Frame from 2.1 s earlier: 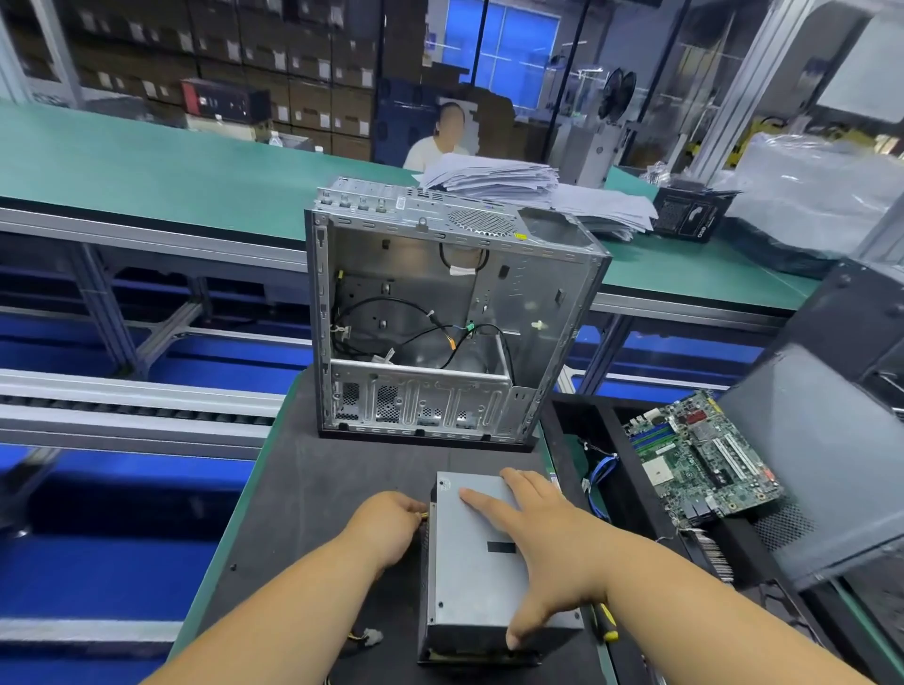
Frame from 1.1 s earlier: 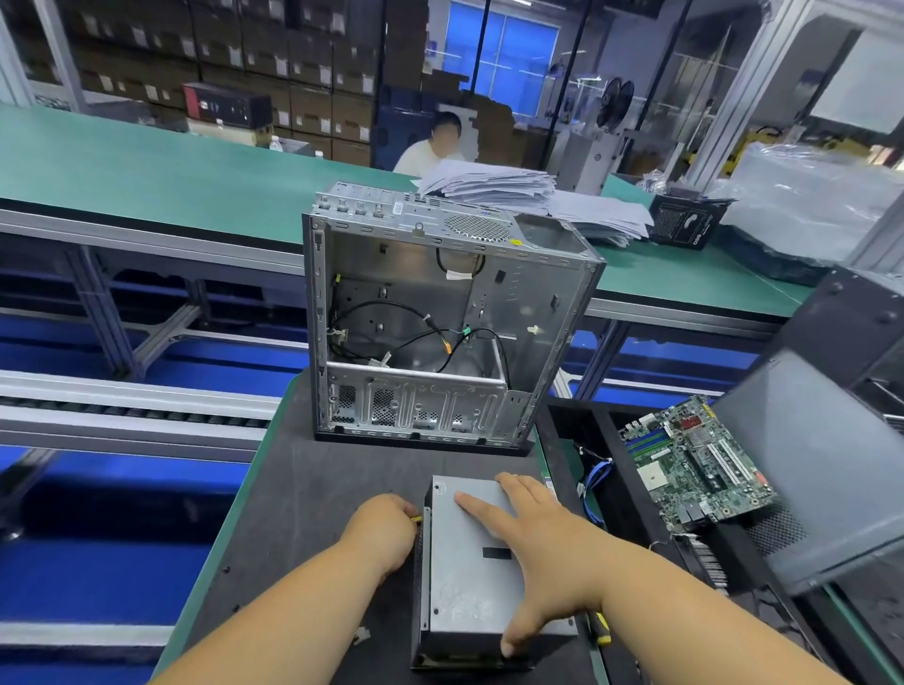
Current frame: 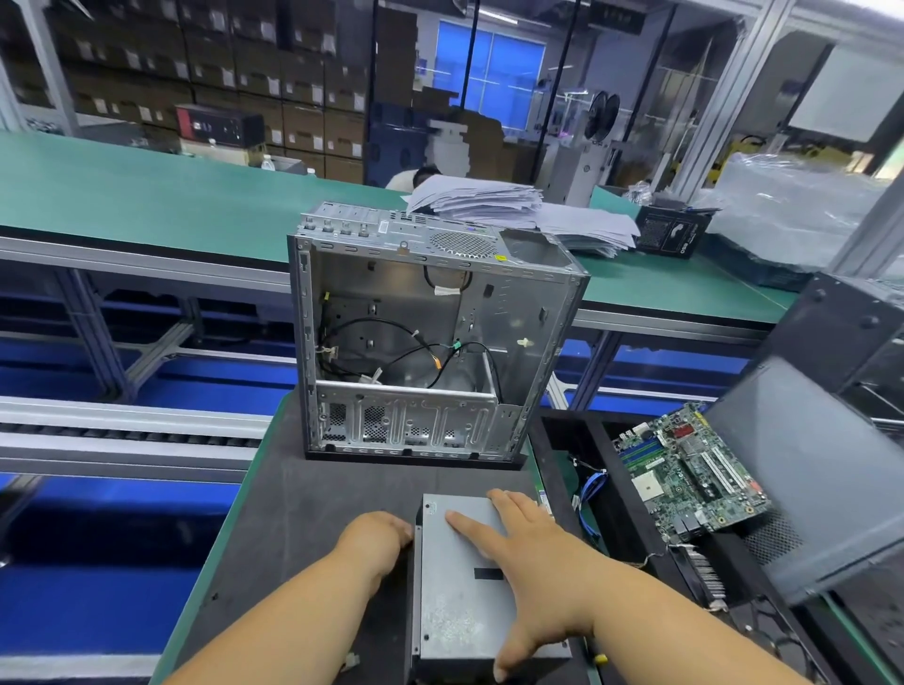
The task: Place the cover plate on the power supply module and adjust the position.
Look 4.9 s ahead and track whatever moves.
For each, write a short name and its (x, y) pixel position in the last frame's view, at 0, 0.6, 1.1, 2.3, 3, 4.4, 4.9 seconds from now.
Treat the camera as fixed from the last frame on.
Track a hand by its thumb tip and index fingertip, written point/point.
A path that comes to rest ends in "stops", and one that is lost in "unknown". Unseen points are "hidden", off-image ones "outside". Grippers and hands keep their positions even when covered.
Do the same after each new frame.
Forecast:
gray metal power supply with cover and cables: (487, 586) (480, 595) (475, 595) (477, 601) stops
small black tape strip: (487, 573) (487, 573) (487, 573) (487, 573) (486, 600) (506, 606) (490, 601)
left hand: (404, 537)/(410, 533) (400, 533)/(417, 532) (405, 541)/(417, 549) (397, 551)/(394, 540) (412, 624)/(414, 630) (421, 649)/(410, 674) (427, 620)/(400, 579)
right hand: (496, 666)/(449, 502) (490, 670)/(444, 512) (485, 682)/(440, 518) (481, 573)/(511, 513) (516, 611)/(539, 624) (531, 642)/(532, 637) (519, 595)/(514, 598)

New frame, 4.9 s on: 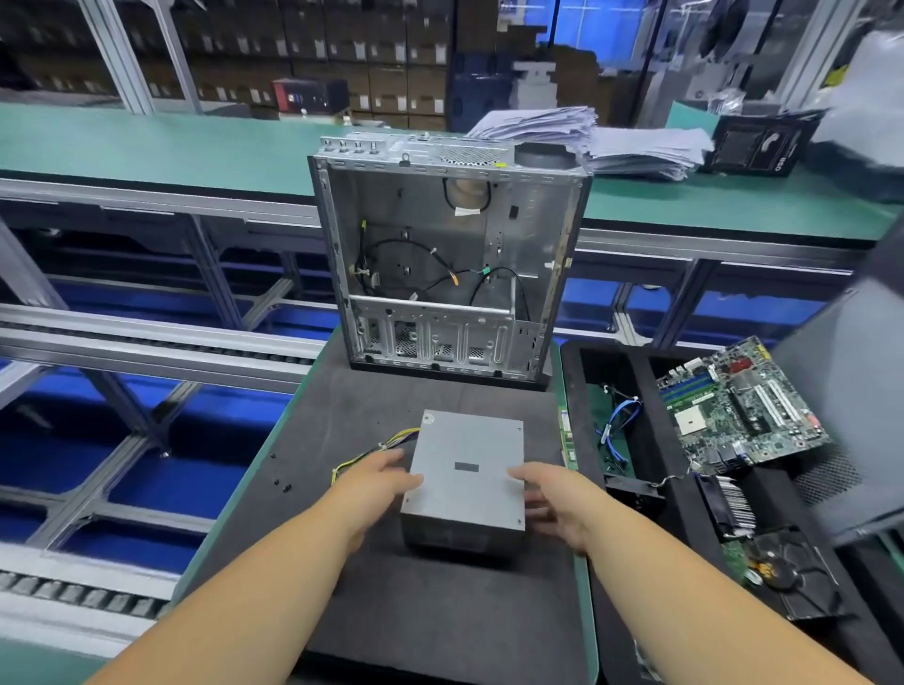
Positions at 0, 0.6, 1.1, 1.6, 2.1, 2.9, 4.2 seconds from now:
gray metal power supply with cover and cables: (466, 480) (464, 449) (458, 438) (457, 459) stops
small black tape strip: (466, 466) (462, 446) (447, 459) (444, 495) (447, 496) stops
left hand: (419, 482)/(406, 455) (423, 438)/(457, 416) (403, 422)/(404, 430) (395, 473)/(369, 487) (398, 422)/(396, 431) (436, 399)/(418, 404) (399, 410)/(406, 419)
right hand: (505, 476)/(505, 482) (486, 408)/(503, 418) (517, 394)/(522, 421) (505, 433)/(524, 457) (499, 411)/(501, 420) (496, 413)/(510, 416) (497, 413)/(514, 421)

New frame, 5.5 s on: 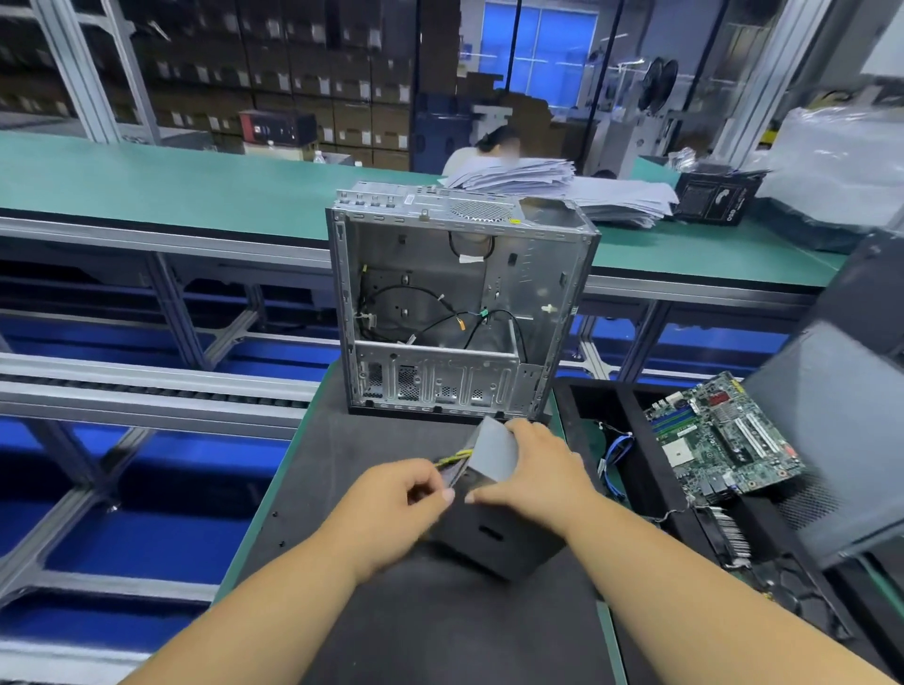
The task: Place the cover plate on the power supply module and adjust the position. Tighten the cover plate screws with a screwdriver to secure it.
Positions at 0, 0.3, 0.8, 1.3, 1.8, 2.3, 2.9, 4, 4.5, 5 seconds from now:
gray metal power supply with cover and cables: (497, 511) (490, 486) (517, 499) (517, 516) (498, 510) (495, 508) (502, 514) (460, 516) stops
yellow and black screwdriver: (604, 556) (604, 556) (604, 556) (604, 556) (604, 556) (604, 556) (604, 556) (604, 556) (604, 556) (591, 534)
small black tape strip: (492, 532) (491, 503) (512, 505) (513, 553) (494, 543) (496, 544) (496, 544) (455, 501) stops
left hand: (448, 491)/(438, 506) (464, 523)/(440, 527) (490, 517)/(468, 462) (513, 545)/(498, 453) (491, 527)/(466, 423) (463, 538)/(455, 462) (519, 532)/(502, 447) (428, 492)/(422, 519) (443, 492)/(397, 499) (454, 490)/(400, 483)
right hand: (462, 499)/(500, 436) (495, 453)/(531, 413) (560, 443)/(570, 385) (573, 440)/(572, 438) (526, 474)/(534, 454) (531, 535)/(529, 444) (573, 519)/(540, 445) (484, 431)/(462, 382) (556, 496)/(559, 475) (574, 558)/(602, 541)

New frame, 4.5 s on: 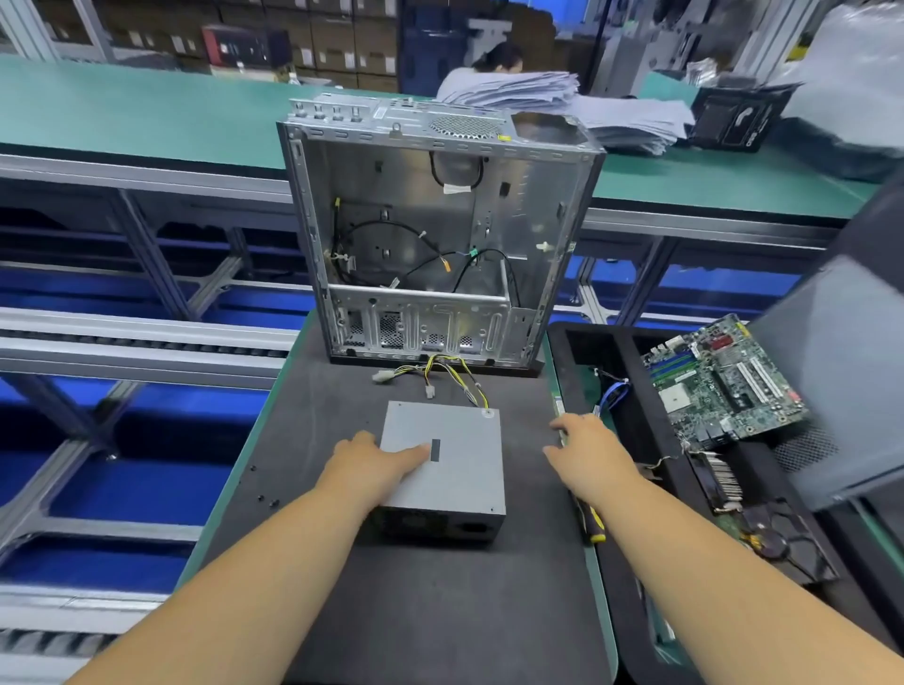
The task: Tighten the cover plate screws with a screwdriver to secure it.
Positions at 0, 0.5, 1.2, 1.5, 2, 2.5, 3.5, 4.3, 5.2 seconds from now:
yellow and black screwdriver: (588, 511) (582, 486) (491, 413) (453, 408) (456, 399) (460, 397) (582, 385) (729, 462) (518, 375)
small black tape strip: (435, 451) (435, 451) (435, 451) (434, 446) (435, 451) (427, 453) (541, 412) hidden hidden
left hand: (426, 444)/(381, 450) (438, 441)/(383, 435) (443, 444)/(426, 402) (442, 449)/(441, 436) (432, 435)/(435, 437) (411, 440)/(417, 445) (507, 415)/(504, 408) (600, 455)/(612, 449) (406, 422)/(414, 410)
right hand: (547, 446)/(551, 424) (564, 505)/(593, 488) (502, 421)/(494, 411) (468, 421)/(462, 413) (476, 420)/(473, 413) (477, 419)/(474, 412) (550, 414)/(562, 435) (675, 478)/(700, 485) (489, 397)/(491, 388)

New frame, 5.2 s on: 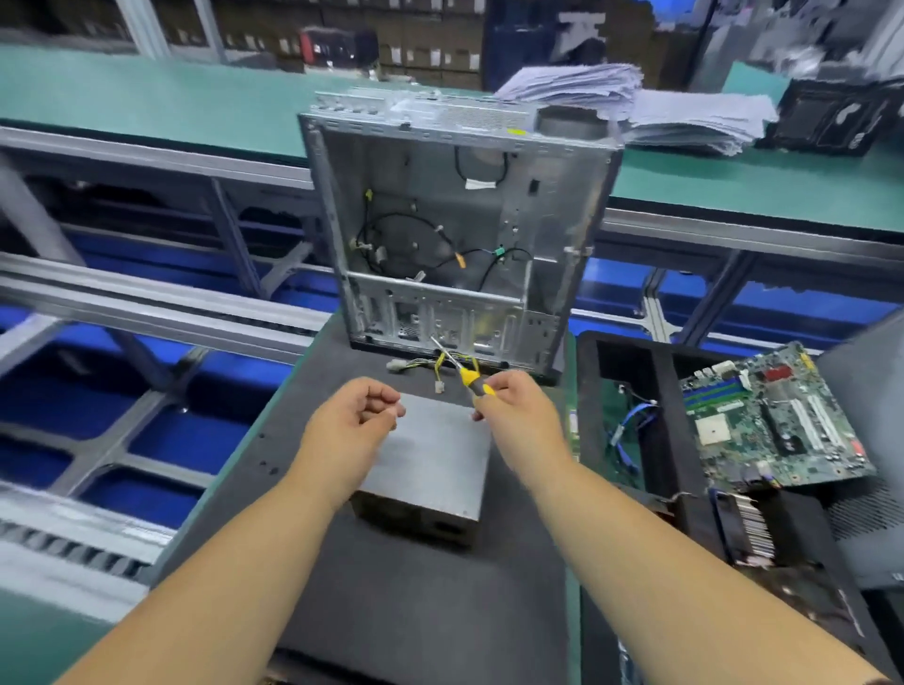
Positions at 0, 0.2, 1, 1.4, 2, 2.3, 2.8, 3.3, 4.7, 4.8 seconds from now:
yellow and black screwdriver: (472, 379) (404, 370) (351, 370) (329, 364) (349, 364) (388, 354) (488, 343) (529, 367) (503, 360) (498, 361)
small black screw: (263, 434) (262, 433) (261, 430) (292, 394) (323, 382) (345, 381) (423, 377) (488, 410) stops
left hand: (391, 413)/(397, 402) (303, 401)/(306, 393) (263, 432)/(264, 432) (289, 394)/(290, 387) (317, 386)/(325, 383) (338, 386)/(345, 381) (442, 380)/(438, 360) (481, 425)/(482, 396) (490, 412)/(484, 408) (490, 412)/(486, 407)
right hand: (480, 400)/(482, 390) (418, 381)/(416, 380) (363, 373)/(367, 373) (347, 346)/(346, 354) (369, 347)/(366, 354) (407, 347)/(404, 346) (510, 320)/(511, 334) (533, 343)/(546, 357) (521, 348)/(505, 349) (496, 350)/(514, 344)

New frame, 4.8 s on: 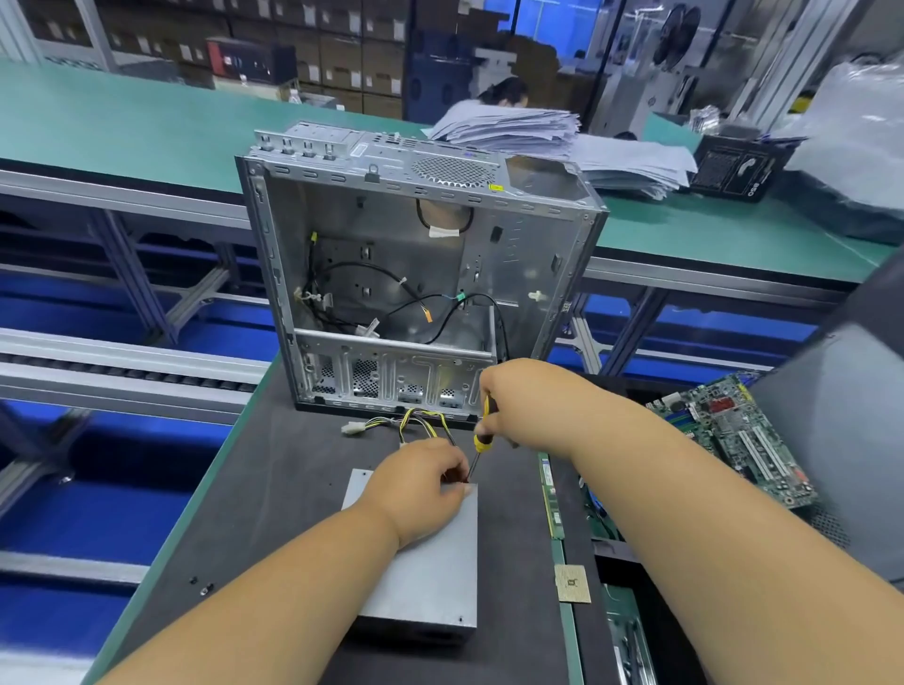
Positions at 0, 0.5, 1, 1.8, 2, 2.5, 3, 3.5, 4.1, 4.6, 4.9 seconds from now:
left hand: (469, 484)/(465, 479) (462, 484)/(464, 481) (456, 486)/(464, 483) (455, 488)/(463, 482) (456, 489)/(464, 481) (471, 485)/(463, 480) (469, 485)/(463, 480) (454, 490)/(463, 484) (461, 489)/(462, 483) (451, 490)/(461, 477) (451, 491)/(463, 482)
right hand: (480, 423)/(499, 415) (478, 417)/(478, 404) (474, 393)/(509, 410) (479, 412)/(488, 401) (473, 402)/(508, 410) (466, 408)/(487, 402) (477, 415)/(483, 401) (482, 416)/(492, 400) (472, 407)/(477, 398) (470, 414)/(468, 400) (473, 401)/(489, 403)

